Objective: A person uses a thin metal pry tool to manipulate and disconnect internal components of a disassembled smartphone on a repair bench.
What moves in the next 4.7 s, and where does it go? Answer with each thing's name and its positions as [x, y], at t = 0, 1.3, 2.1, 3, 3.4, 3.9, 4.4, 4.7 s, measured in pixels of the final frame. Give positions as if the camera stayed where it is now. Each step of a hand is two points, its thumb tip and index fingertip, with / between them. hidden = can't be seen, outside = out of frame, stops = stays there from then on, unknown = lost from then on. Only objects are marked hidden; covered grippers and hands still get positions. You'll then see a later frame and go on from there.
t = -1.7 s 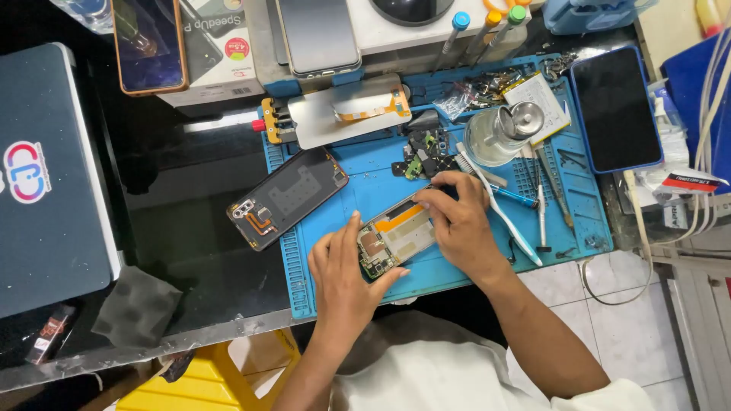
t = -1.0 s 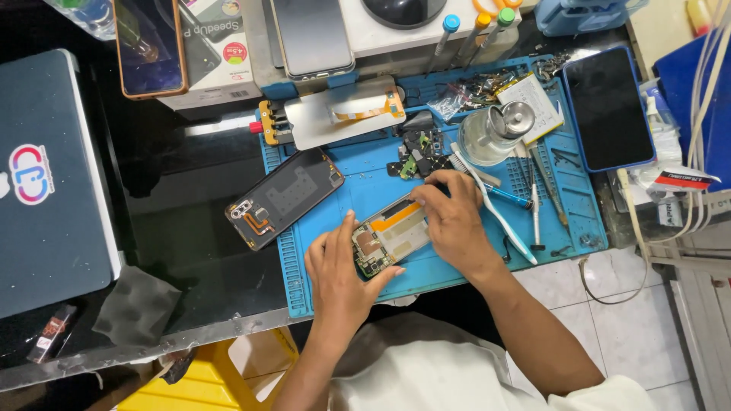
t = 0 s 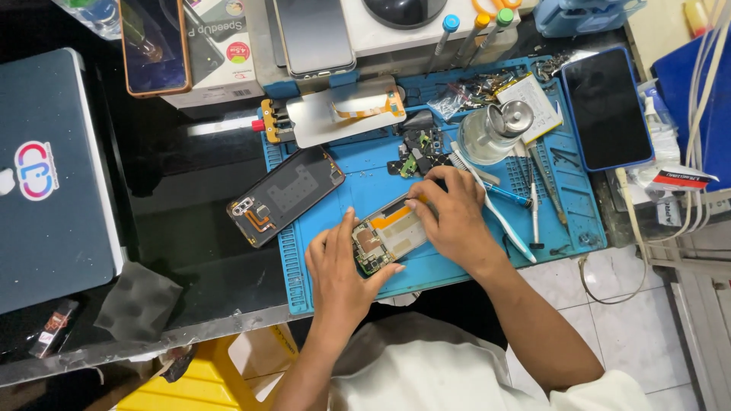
right hand: [413, 201]/[414, 201] [422, 195]/[415, 199] [422, 195]/[415, 201] [426, 194]/[417, 200] [424, 196]/[417, 200] [423, 196]/[417, 201] [425, 196]/[417, 200] [449, 196]/[440, 194]

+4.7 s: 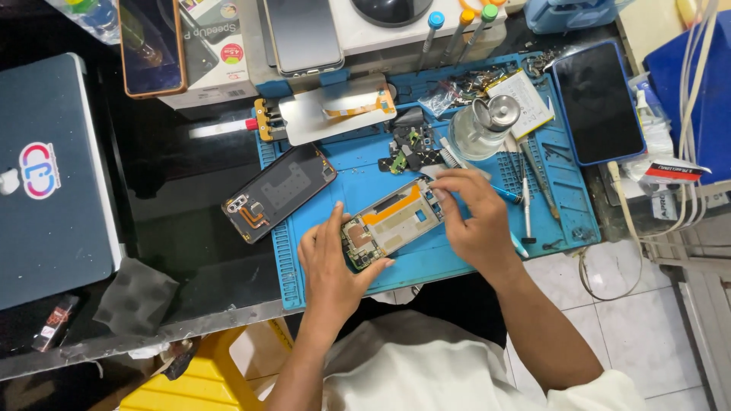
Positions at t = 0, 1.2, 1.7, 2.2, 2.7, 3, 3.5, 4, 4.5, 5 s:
thin metal pry tool: [540, 178] [540, 178] [531, 166] [605, 170] [457, 238] [448, 238] [441, 234] stops
left hand: [389, 261]/[338, 205] [352, 398]/[357, 397] unknown
right hand: [439, 190]/[430, 187] [529, 195]/[534, 181] [539, 182]/[544, 170] [601, 174]/[606, 166] [427, 226]/[438, 231] [418, 223]/[427, 232] stops

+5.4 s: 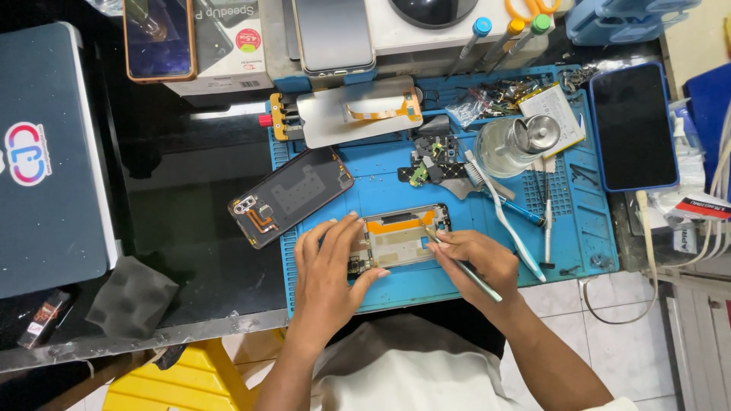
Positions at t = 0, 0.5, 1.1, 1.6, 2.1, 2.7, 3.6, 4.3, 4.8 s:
thin metal pry tool: [461, 263] [464, 261] [467, 258] [461, 261] [464, 260] [459, 259] [451, 252] [440, 239] [431, 236]
right hand: [431, 245]/[441, 253] [434, 242]/[442, 249] [434, 240]/[442, 245] [427, 243]/[436, 250] [431, 243]/[439, 248] [428, 242]/[435, 247] [437, 226]/[431, 215] [414, 218]/[416, 214] [417, 218]/[420, 219]

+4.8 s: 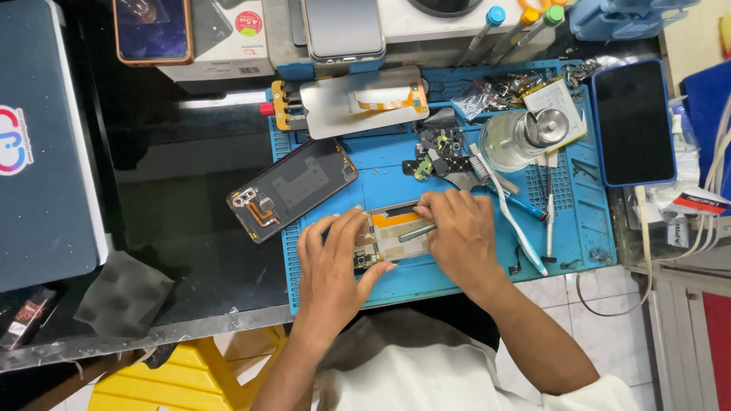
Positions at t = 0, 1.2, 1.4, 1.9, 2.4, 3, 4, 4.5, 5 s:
thin metal pry tool: [436, 226] [447, 236] [447, 236] [450, 237] [420, 248] [418, 232] [415, 219] stops
left hand: [389, 263]/[365, 215] [376, 235]/[387, 217] [373, 226]/[382, 216] [372, 206]/[373, 207] [373, 266]/[351, 204] [370, 266]/[345, 202] stops
right hand: [422, 207]/[426, 208] [428, 211]/[428, 208] [426, 211]/[427, 206] [430, 212]/[430, 208] [413, 220]/[380, 213] [425, 202]/[380, 205] [413, 205]/[390, 207] [413, 204]/[385, 206] [413, 205]/[391, 207]

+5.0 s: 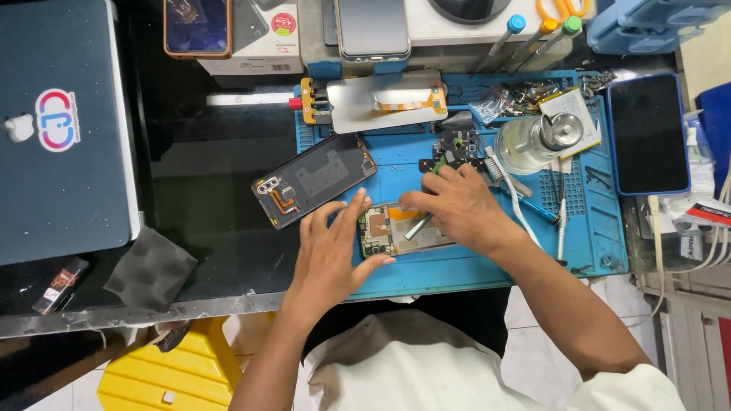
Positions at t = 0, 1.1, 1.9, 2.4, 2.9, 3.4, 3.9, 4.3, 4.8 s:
thin metal pry tool: [432, 215] [439, 213] [436, 213] [556, 243] [528, 276] [554, 292] [469, 262] [449, 260] [437, 256]
left hand: [388, 260]/[362, 192] [388, 259]/[360, 190] [388, 259]/[361, 189] [392, 262]/[364, 194] [361, 226]/[366, 224] [373, 235]/[363, 226] [399, 261]/[376, 200] [398, 258]/[378, 201] [396, 254]/[378, 199]
right hand: [430, 204]/[410, 204] [420, 200]/[414, 197] [411, 200]/[425, 196] [529, 212]/[536, 227] [512, 242]/[511, 232] [589, 313]/[538, 242] [441, 242]/[444, 236] [427, 237]/[428, 235] [415, 234]/[422, 242]

